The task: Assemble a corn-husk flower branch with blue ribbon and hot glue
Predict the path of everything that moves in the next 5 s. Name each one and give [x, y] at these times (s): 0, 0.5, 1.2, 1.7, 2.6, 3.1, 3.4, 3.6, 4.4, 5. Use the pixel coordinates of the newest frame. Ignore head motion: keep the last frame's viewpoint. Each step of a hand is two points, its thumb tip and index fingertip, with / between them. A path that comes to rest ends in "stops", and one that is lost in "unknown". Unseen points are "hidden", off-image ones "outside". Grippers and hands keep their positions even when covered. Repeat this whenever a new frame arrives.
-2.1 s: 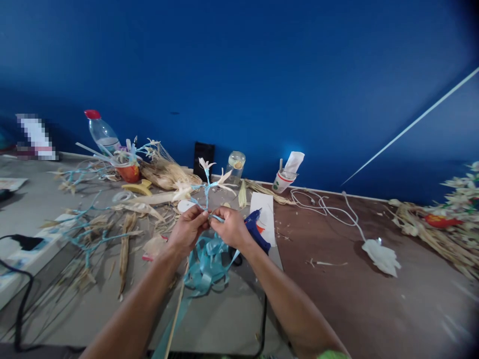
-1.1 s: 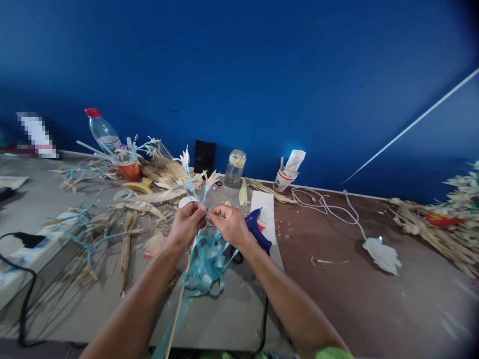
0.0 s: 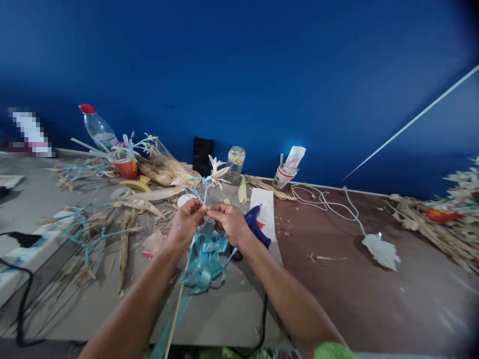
corn-husk flower branch on wooden stick: [204, 201] [202, 202] [208, 201] [202, 204] [196, 202] [193, 201] [189, 200] [192, 199] [179, 194] [185, 195]
light blue ribbon: [205, 259] [205, 263] [208, 259] [208, 258] [208, 256] [212, 254] [222, 248] [215, 244] [217, 240] [216, 240]
left hand: [210, 206]/[204, 209] [213, 207]/[204, 212] [206, 207]/[207, 205] [209, 208]/[207, 211] [203, 204]/[201, 211] [199, 202]/[198, 208] [196, 200]/[195, 206] [198, 201]/[197, 207] [184, 198]/[182, 200] [190, 199]/[189, 202]
right hand: [207, 212]/[209, 215] [207, 215]/[204, 217] [212, 213]/[212, 213] [208, 216]/[209, 218] [213, 205]/[219, 216] [240, 220]/[246, 219] [244, 216]/[239, 207] [233, 194]/[230, 187] [193, 192]/[192, 194] [188, 189]/[189, 190]

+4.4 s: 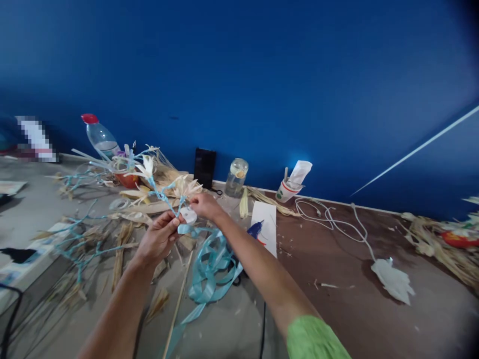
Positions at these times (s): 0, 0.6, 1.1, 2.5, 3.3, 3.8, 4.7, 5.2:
corn-husk flower branch on wooden stick: [176, 214] [182, 214] [195, 218] [199, 221] [201, 222] [199, 222] [207, 229] [204, 226]
light blue ribbon: [214, 267] [213, 266] [213, 271] [216, 267] [216, 263] [213, 269] [211, 278] [220, 272]
left hand: [182, 219]/[179, 220] [188, 219]/[187, 221] [201, 224]/[196, 227] [206, 228]/[202, 233] [207, 230]/[204, 232] [206, 229]/[204, 231] [212, 235]/[212, 237] [210, 232]/[208, 233]
right hand: [193, 206]/[191, 208] [188, 202]/[189, 204] [204, 226]/[208, 226] [219, 221]/[222, 223] [214, 218]/[219, 219] [202, 209]/[204, 210] [187, 211]/[189, 210] [257, 255]/[260, 240]

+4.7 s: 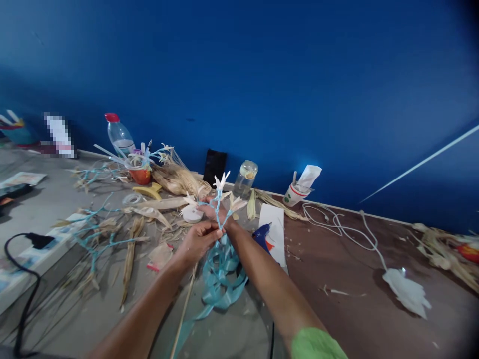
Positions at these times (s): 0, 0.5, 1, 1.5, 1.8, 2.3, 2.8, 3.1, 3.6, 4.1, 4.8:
light blue ribbon: [222, 273] [231, 268] [231, 271] [231, 283] [228, 281] [225, 284] [225, 284] [222, 288] [224, 286] stops
blue hot glue gun: [262, 236] [262, 241] [265, 242] [273, 238] [266, 238] [270, 243] stops
right hand: [197, 209]/[199, 208] [266, 256]/[268, 241] [272, 257]/[271, 242] [283, 251]/[284, 237] [269, 240]/[264, 230] [223, 239]/[222, 239] [224, 239]/[221, 239] [224, 240]/[221, 238] [226, 238]/[222, 235] [223, 239]/[224, 241] [222, 240]/[218, 240]

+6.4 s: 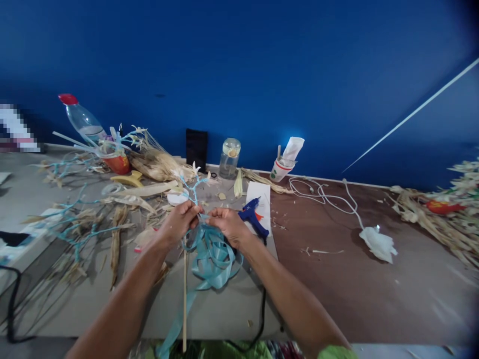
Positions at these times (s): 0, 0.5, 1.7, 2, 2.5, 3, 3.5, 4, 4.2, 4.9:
corn-husk flower branch on wooden stick: [196, 202] [197, 204] [185, 198] [193, 200] [193, 201] [201, 203] stops
left hand: [202, 206]/[202, 215] [206, 212]/[198, 220] [192, 199]/[193, 205] [196, 203]/[200, 206] [197, 205]/[199, 205] [206, 205]/[202, 211] [204, 214]/[205, 213] [209, 213]/[203, 217] [211, 214]/[207, 217] [207, 214]/[208, 217]

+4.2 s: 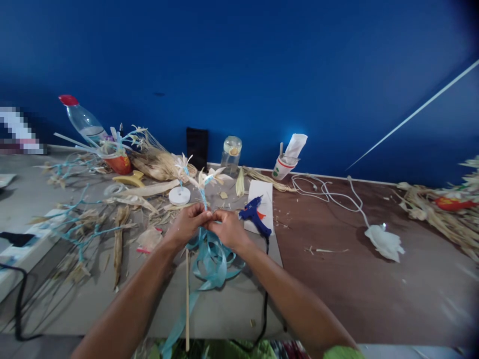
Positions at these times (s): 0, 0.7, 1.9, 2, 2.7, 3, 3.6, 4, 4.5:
corn-husk flower branch on wooden stick: [205, 205] [203, 205] [199, 203] [198, 202] [194, 200] [193, 199] [194, 201] [197, 202] [198, 204]
blue hot glue gun: [254, 214] [254, 214] [254, 214] [254, 214] [254, 214] [254, 214] [247, 212] [250, 212] [283, 196]
left hand: [212, 213]/[208, 217] [209, 213]/[209, 216] [204, 211]/[205, 216] [203, 209]/[204, 215] [199, 206]/[199, 212] [200, 206]/[199, 212] [202, 207]/[199, 215] [205, 209]/[202, 215] [205, 210]/[202, 216]
right hand: [205, 224]/[206, 227] [206, 223]/[209, 226] [207, 194]/[204, 196] [196, 192]/[195, 193] [181, 184]/[184, 189] [180, 184]/[182, 188] [249, 219]/[249, 210] [253, 223]/[256, 213] [275, 205]/[270, 200]

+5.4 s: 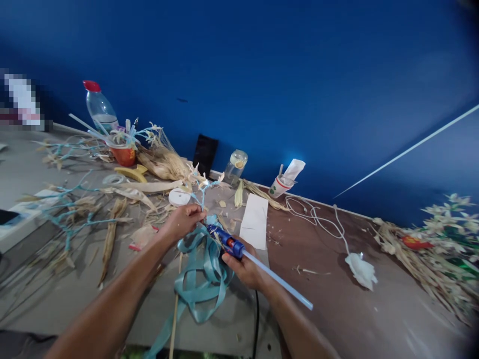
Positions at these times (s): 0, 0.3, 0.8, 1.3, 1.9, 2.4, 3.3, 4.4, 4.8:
light blue ribbon: [202, 271] [201, 272] [201, 271] [201, 272] [201, 272] [201, 271] [205, 265] [207, 263] [206, 261]
blue hot glue gun: [228, 242] [227, 242] [225, 243] [225, 243] [226, 242] [225, 244] [255, 234] [258, 224] [258, 224]
left hand: [209, 213]/[204, 220] [208, 213]/[203, 221] [206, 211]/[200, 220] [205, 211]/[200, 219] [206, 212]/[200, 220] [207, 212]/[200, 219] [206, 208]/[201, 215] [208, 212]/[201, 215] [202, 205]/[194, 210]
right hand: [225, 254]/[225, 250] [225, 252]/[225, 250] [224, 255]/[226, 254] [224, 254]/[226, 253] [223, 253]/[225, 252] [223, 255]/[227, 254] [256, 242]/[261, 235] [209, 210]/[210, 216] [190, 190]/[192, 193]

